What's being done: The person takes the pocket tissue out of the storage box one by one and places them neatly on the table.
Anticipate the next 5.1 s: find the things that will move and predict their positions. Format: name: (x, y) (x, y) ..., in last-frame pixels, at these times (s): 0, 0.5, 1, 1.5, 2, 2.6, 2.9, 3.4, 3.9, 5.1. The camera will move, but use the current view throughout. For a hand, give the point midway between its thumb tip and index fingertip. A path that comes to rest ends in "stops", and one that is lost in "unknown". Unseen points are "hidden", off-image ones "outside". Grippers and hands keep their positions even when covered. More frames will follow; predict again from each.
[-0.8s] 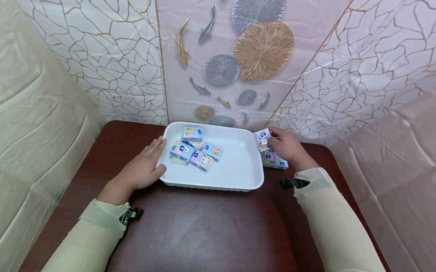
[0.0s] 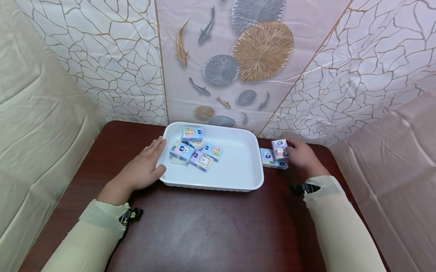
purple tissue pack with pink cartoon: (280, 149) (289, 152) (295, 156) (293, 159) (292, 160) (292, 160) (292, 160) hidden hidden (293, 160)
right hand: (290, 141) (299, 145) (305, 151) (302, 153) (302, 154) (302, 154) (302, 152) (287, 144) (268, 145) (243, 145)

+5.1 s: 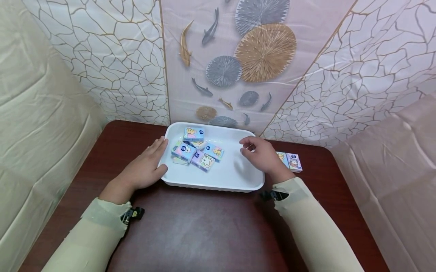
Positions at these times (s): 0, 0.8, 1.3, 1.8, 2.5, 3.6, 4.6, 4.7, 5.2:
blue tissue pack with yellow cartoon: (215, 151) (215, 151) (215, 151) (215, 151) (215, 151) (214, 152) (220, 155) (221, 155) (227, 155)
right hand: (245, 146) (237, 145) (236, 142) (233, 141) (227, 143) (216, 148) (223, 150) (224, 150) (230, 149)

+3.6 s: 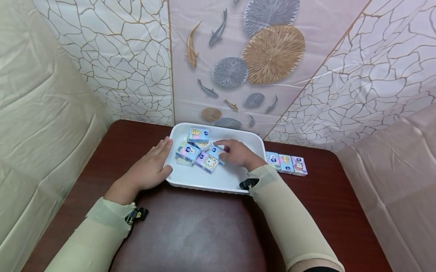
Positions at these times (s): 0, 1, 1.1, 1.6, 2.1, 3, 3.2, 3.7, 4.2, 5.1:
blue tissue pack with yellow cartoon: (218, 153) (225, 157) (226, 157) (231, 157) (238, 154) (254, 151) (257, 152) (263, 152) (273, 154) (302, 162)
right hand: (220, 150) (227, 152) (229, 151) (234, 151) (241, 149) (258, 146) (261, 146) (267, 147) (276, 148) (307, 155)

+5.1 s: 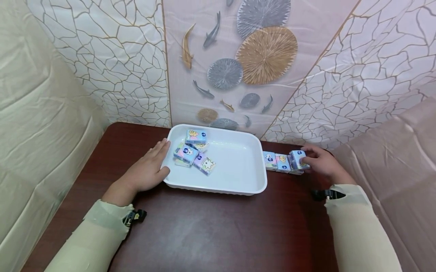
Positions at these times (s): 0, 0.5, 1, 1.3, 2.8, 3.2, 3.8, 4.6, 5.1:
blue tissue pack with yellow cartoon: (298, 160) (312, 165) (311, 168) (308, 166) stops
right hand: (303, 153) (318, 160) (318, 162) (315, 162) (310, 154) (294, 147) (267, 146) (235, 146) (220, 149)

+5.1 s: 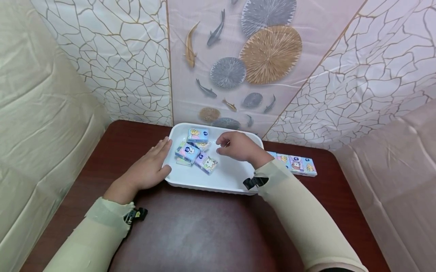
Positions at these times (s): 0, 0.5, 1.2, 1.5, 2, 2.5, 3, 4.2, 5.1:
lilac tissue pack with white cartoon: (206, 162) (206, 162) (206, 162) (210, 164) (218, 167) (223, 169) (231, 163) (268, 157) (288, 160)
right hand: (221, 148) (216, 156) (212, 160) (214, 161) (219, 163) (225, 164) (233, 159) (270, 153) (293, 155)

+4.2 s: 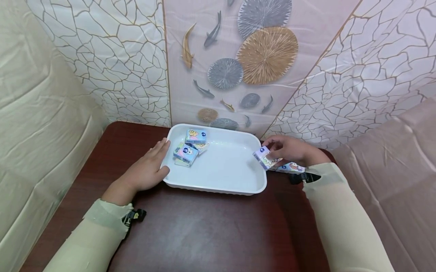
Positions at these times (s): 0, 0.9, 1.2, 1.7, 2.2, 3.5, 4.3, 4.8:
lilac tissue pack with white cartoon: (266, 157) (286, 159) (299, 163) (318, 165) (327, 169) (319, 168) stops
right hand: (268, 153) (291, 155) (303, 158) (323, 162) (331, 165) (325, 167) (324, 166) (324, 156)

